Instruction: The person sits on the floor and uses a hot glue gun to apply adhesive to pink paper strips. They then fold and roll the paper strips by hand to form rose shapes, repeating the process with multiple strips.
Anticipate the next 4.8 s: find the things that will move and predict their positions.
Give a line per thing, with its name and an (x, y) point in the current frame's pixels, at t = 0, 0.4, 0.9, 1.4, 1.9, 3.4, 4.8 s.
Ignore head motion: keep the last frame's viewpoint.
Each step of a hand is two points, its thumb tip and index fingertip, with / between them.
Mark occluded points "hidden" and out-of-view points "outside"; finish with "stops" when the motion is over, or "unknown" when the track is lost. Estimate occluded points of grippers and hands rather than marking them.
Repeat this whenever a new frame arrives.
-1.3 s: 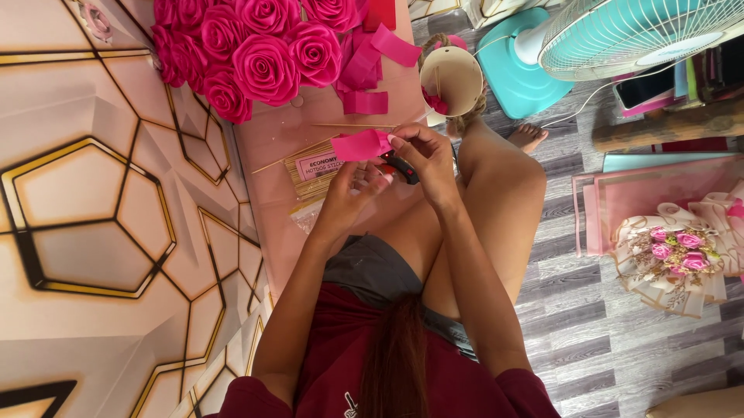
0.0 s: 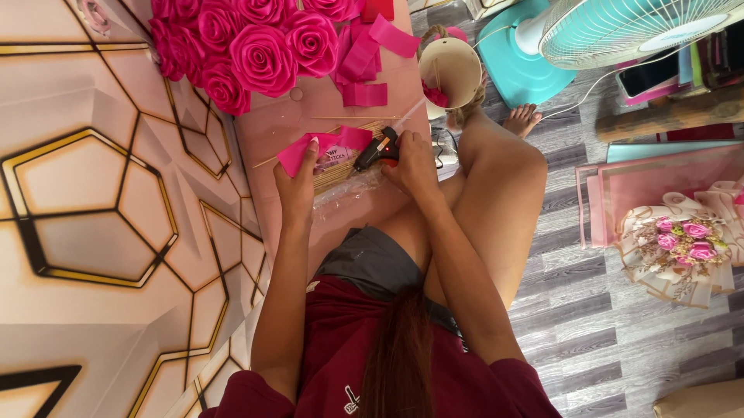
black hot glue gun: (379, 147) (388, 132) (382, 127) (378, 128) (376, 132) (369, 137) (375, 139)
left hand: (313, 143)/(313, 144) (318, 148)/(316, 147) (323, 148)/(321, 149) (328, 152)/(324, 151) (325, 150)/(322, 152) (324, 153)/(323, 164) (318, 148)/(316, 151)
right hand: (383, 167)/(400, 145) (390, 153)/(408, 135) (384, 141)/(402, 131) (380, 142)/(399, 132) (380, 141)/(399, 131) stops

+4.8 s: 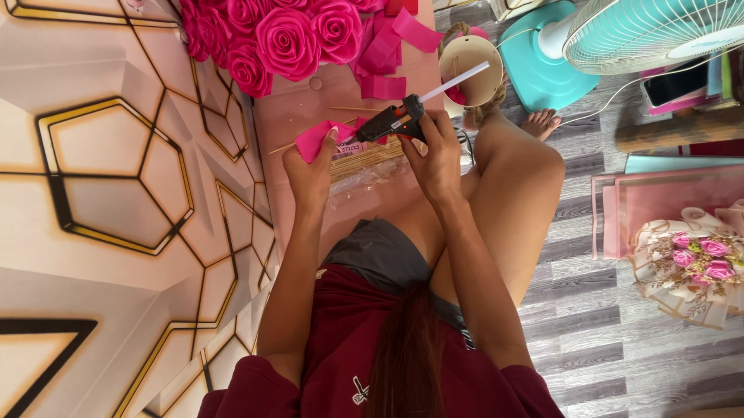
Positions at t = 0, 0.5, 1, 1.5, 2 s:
pink ribbon strip: (322, 137) (335, 132) (353, 139) (366, 158) (372, 158)
black hot glue gun: (393, 121) (391, 135) (407, 129) stops
left hand: (335, 133)/(333, 136) (354, 128)/(344, 129) (365, 137)/(360, 141) (369, 147)/(365, 137) (369, 154)/(368, 147)
right hand: (395, 133)/(411, 117) (387, 152)/(404, 131) (383, 132)/(384, 124) (380, 144)/(379, 137) (380, 141)/(379, 135)

